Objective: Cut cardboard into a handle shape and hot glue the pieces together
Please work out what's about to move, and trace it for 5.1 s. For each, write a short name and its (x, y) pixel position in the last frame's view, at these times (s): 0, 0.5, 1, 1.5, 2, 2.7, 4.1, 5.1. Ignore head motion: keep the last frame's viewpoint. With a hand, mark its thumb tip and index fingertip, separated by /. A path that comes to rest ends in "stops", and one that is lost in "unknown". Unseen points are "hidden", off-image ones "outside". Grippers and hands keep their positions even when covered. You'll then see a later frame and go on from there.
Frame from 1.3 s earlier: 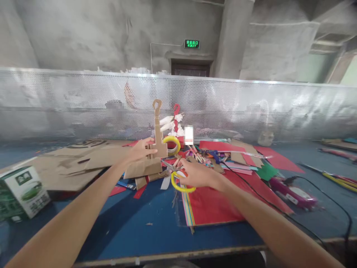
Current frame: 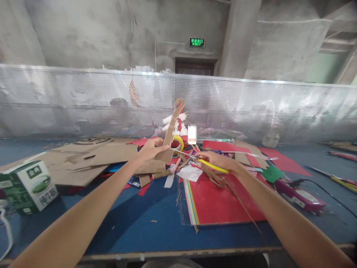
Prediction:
cardboard handle cutout with loop end: (169, 136) (170, 136) (170, 136) (170, 135) (170, 136) (168, 136) (178, 139) (181, 144)
scissors with yellow and red handles: (204, 162) (203, 161) (203, 162) (203, 161) (201, 164) (200, 166) (194, 183) (194, 183)
left hand: (170, 146)/(168, 146) (171, 147)/(168, 147) (171, 147)/(168, 146) (171, 147)/(169, 146) (170, 147)/(168, 147) (168, 147)/(166, 146) (176, 155)/(177, 151) (179, 158)/(179, 156)
right hand: (197, 166)/(191, 160) (197, 166)/(192, 161) (198, 167)/(193, 161) (199, 165)/(193, 161) (194, 167)/(197, 166) (191, 166)/(195, 162) (187, 169)/(187, 168) (187, 156)/(190, 160)

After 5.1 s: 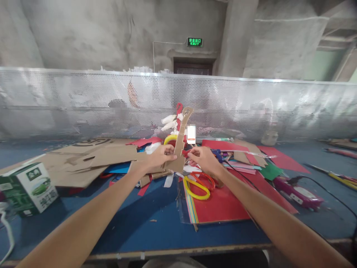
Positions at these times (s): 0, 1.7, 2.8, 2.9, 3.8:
cardboard handle cutout with loop end: (180, 144) (185, 142) (168, 139) (167, 139) (170, 142)
scissors with yellow and red handles: (193, 182) (193, 182) (193, 182) (193, 183) (200, 166)
right hand: (186, 155)/(189, 159) (187, 160)/(189, 161) (191, 178)/(190, 170) (194, 189)/(189, 175) (200, 175)/(195, 164)

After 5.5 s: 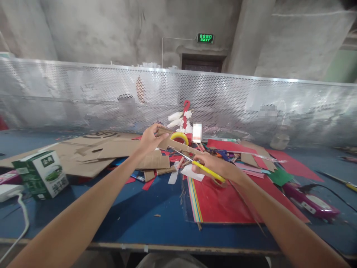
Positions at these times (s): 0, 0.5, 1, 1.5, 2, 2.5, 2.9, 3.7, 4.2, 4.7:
cardboard handle cutout with loop end: (176, 145) (177, 145) (175, 141) (177, 128) (175, 126) (174, 127) (175, 130) (173, 127) (174, 127) (176, 129)
scissors with yellow and red handles: (199, 165) (199, 163) (200, 164) (202, 159) (204, 156) (205, 158) stops
left hand: (167, 135)/(165, 130) (167, 134)/(165, 129) (163, 132)/(159, 128) (165, 134)/(162, 130) (165, 133)/(161, 133) (169, 141)/(168, 134) (170, 142)/(170, 136) stops
right hand: (191, 170)/(193, 167) (190, 166)/(193, 165) (191, 168)/(195, 167) (194, 163)/(196, 161) (195, 158)/(197, 158) (198, 162)/(198, 154) (199, 162)/(198, 157) (199, 162)/(197, 159) (199, 162)/(198, 155) (202, 163)/(198, 155)

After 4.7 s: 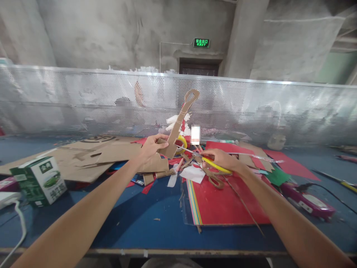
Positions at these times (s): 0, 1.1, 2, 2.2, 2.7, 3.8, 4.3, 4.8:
cardboard handle cutout with loop end: (175, 132) (171, 132) (170, 134) (168, 136) (170, 135) (168, 135) (169, 138) (172, 138)
scissors with yellow and red handles: (205, 160) (205, 157) (205, 160) (205, 161) (204, 162) (204, 161) (204, 160) (201, 153)
right hand: (201, 165)/(197, 157) (199, 160)/(199, 159) (199, 164)/(197, 161) (199, 165)/(196, 161) (199, 167)/(195, 159) (199, 165)/(196, 158) (199, 165)/(195, 157) (198, 161)/(197, 149)

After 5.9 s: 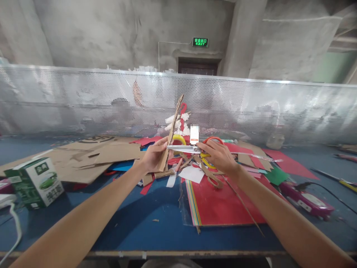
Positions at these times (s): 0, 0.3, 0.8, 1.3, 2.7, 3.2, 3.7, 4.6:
scissors with yellow and red handles: (201, 152) (201, 152) (203, 152) (204, 152) (203, 153) (203, 153) (203, 154) (207, 159)
left hand: (170, 147)/(172, 144) (169, 143)/(171, 138) (170, 143)/(171, 137) (170, 143)/(170, 137) (172, 143)/(171, 140) (173, 149)/(177, 144) (172, 150)/(177, 143) (171, 148)/(172, 142)
right hand: (204, 152)/(196, 146) (201, 155)/(197, 147) (199, 156)/(198, 147) (200, 154)/(200, 148) (200, 154)/(201, 150) (200, 156)/(200, 149) (199, 158)/(198, 150) (204, 162)/(205, 158)

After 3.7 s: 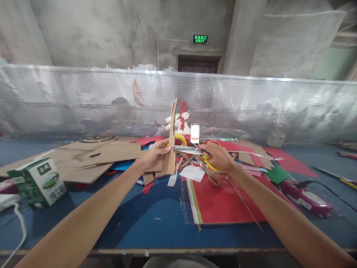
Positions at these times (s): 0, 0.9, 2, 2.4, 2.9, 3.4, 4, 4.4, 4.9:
cardboard handle cutout with loop end: (171, 140) (169, 137) (187, 143) (193, 139) (191, 136) (195, 139) (191, 138) (177, 136) (188, 137)
scissors with yellow and red handles: (204, 153) (208, 158) (204, 179) stops
rectangular cardboard piece: (155, 168) (155, 168) (155, 168) (152, 166) (167, 165) (175, 164) (186, 164) (195, 161) (196, 160)
left hand: (173, 149)/(178, 143) (172, 147)/(173, 141) (183, 151)/(185, 149) (160, 168)/(162, 160) (172, 153)/(178, 151) (180, 156)/(182, 149) (184, 155)/(184, 150) (179, 150)/(176, 150) (182, 154)/(182, 150)
right hand: (199, 157)/(199, 149) (204, 161)/(205, 157) (188, 161)/(188, 160) (193, 158)/(192, 153) (189, 159)/(189, 155) (194, 155)/(194, 151) (194, 154)/(195, 153) (199, 149)/(201, 151) (196, 153)/(195, 151)

